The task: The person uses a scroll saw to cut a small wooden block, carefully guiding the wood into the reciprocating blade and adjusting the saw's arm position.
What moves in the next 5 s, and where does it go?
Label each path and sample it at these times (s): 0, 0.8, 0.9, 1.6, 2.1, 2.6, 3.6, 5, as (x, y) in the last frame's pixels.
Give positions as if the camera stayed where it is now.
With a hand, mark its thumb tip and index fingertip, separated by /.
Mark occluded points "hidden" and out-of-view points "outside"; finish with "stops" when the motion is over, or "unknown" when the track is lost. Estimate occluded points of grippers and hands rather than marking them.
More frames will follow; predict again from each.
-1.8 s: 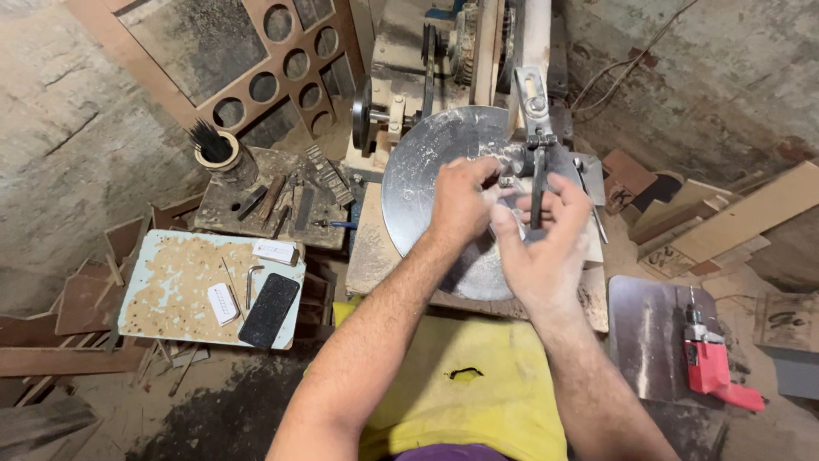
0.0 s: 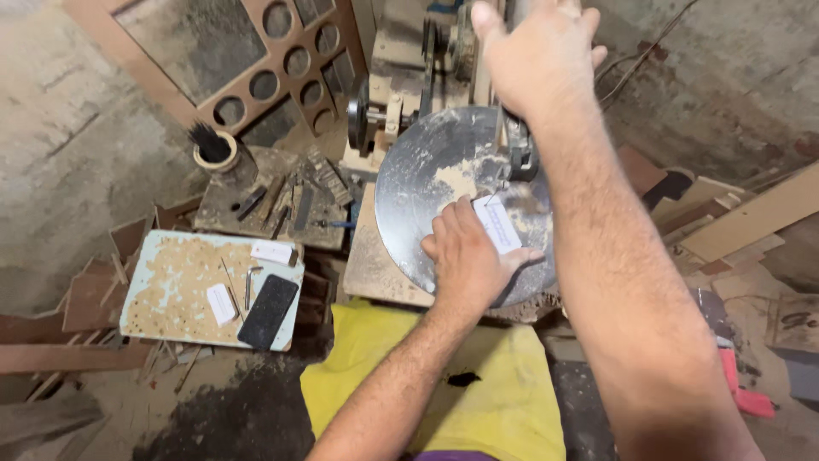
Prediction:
small wooden block with white paper pattern: (498, 225) (476, 210) (477, 209) (477, 205) (479, 205) (479, 206) (474, 204) (481, 210)
left hand: (538, 255)/(468, 199) (477, 231)/(466, 202) (478, 231)/(467, 201) (477, 228)/(468, 204) (476, 224)/(469, 202) (476, 224)/(469, 202) (472, 225)/(465, 200) (479, 229)/(469, 207)

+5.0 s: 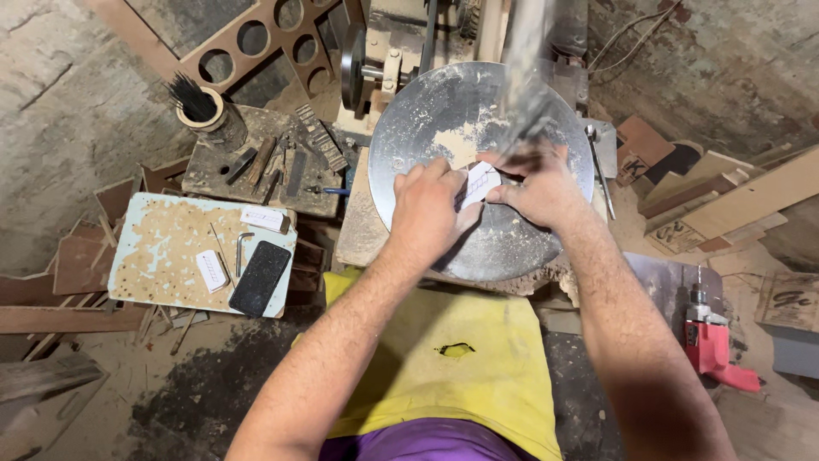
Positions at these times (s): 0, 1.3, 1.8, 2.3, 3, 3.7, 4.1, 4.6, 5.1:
left hand: (474, 210)/(463, 185) (503, 229)/(477, 195) (504, 226)/(477, 192) (499, 226)/(475, 193) (504, 225)/(476, 194) (503, 221)/(475, 189) stops
right hand: (489, 199)/(502, 159) (500, 172)/(516, 150) (499, 171)/(501, 160) (499, 171)/(516, 151) (496, 170)/(507, 156) (497, 168)/(499, 152) (499, 168)/(511, 145) (498, 166)/(504, 147) (498, 168)/(492, 148)

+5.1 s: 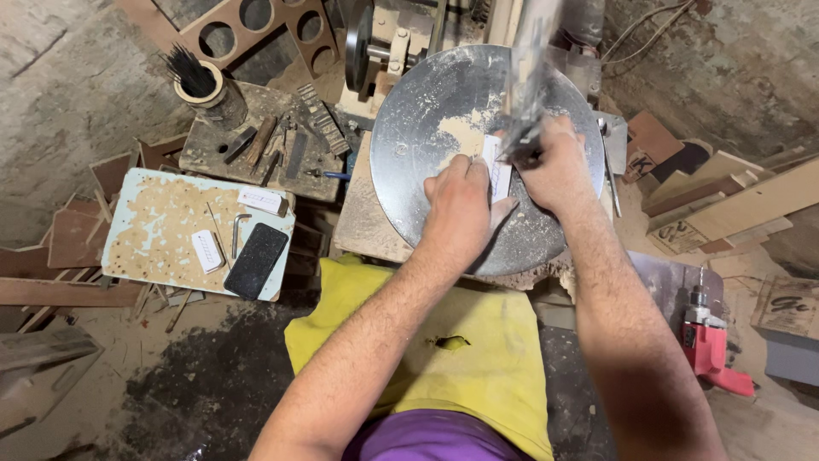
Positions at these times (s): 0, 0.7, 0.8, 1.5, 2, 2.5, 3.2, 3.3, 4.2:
small wooden block with white paper pattern: (496, 169) (499, 163) (499, 163) (499, 156) (498, 155) (498, 151) (497, 148) stops
left hand: (513, 209)/(484, 174) (514, 203)/(488, 173) (514, 202)/(488, 172) (516, 194)/(488, 170) (516, 191)/(488, 163) (518, 192)/(483, 176) (511, 187)/(482, 180) stops
right hand: (511, 159)/(507, 137) (516, 149)/(523, 132) (515, 150)/(522, 128) (522, 150)/(524, 129) (524, 152)/(530, 125) (494, 135)/(512, 110) (504, 122)/(526, 101) (500, 124)/(523, 103) (533, 99)/(524, 90)

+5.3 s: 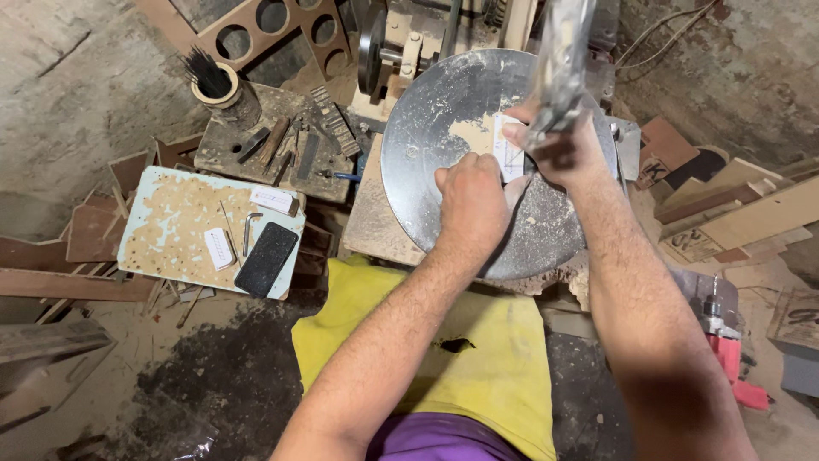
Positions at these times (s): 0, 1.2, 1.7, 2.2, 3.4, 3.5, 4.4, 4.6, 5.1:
small wooden block with white paper pattern: (509, 147) (508, 154) (518, 162) (520, 167) (518, 164) (518, 164) (514, 159) stops
left hand: (526, 184)/(495, 178) (520, 188)/(496, 173) (510, 190)/(498, 177) (509, 189)/(504, 169) (510, 191)/(502, 170) (510, 190)/(502, 170) (517, 190)/(494, 178) stops
right hand: (567, 96)/(536, 91) (533, 139)/(545, 130) (550, 154)/(558, 149) (538, 172)/(554, 145) (532, 179)/(545, 156) (530, 180)/(547, 156) (533, 180)/(512, 142) (532, 172)/(497, 138) (528, 173)/(496, 141)

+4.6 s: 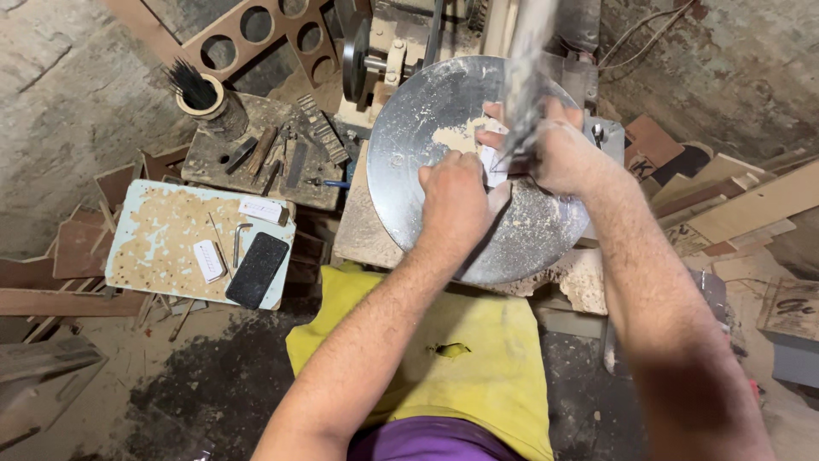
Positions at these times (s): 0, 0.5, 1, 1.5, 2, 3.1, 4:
left hand: (507, 189)/(479, 179) (508, 191)/(478, 182) (500, 196)/(479, 184) (493, 194)/(483, 176) (493, 200)/(485, 174) (502, 200)/(478, 188) (503, 201)/(477, 188)
right hand: (517, 173)/(482, 140) (514, 174)/(480, 143) (505, 175)/(508, 138) (508, 184)/(514, 148) (505, 186)/(536, 158) (504, 184)/(490, 144) (499, 184)/(478, 142)

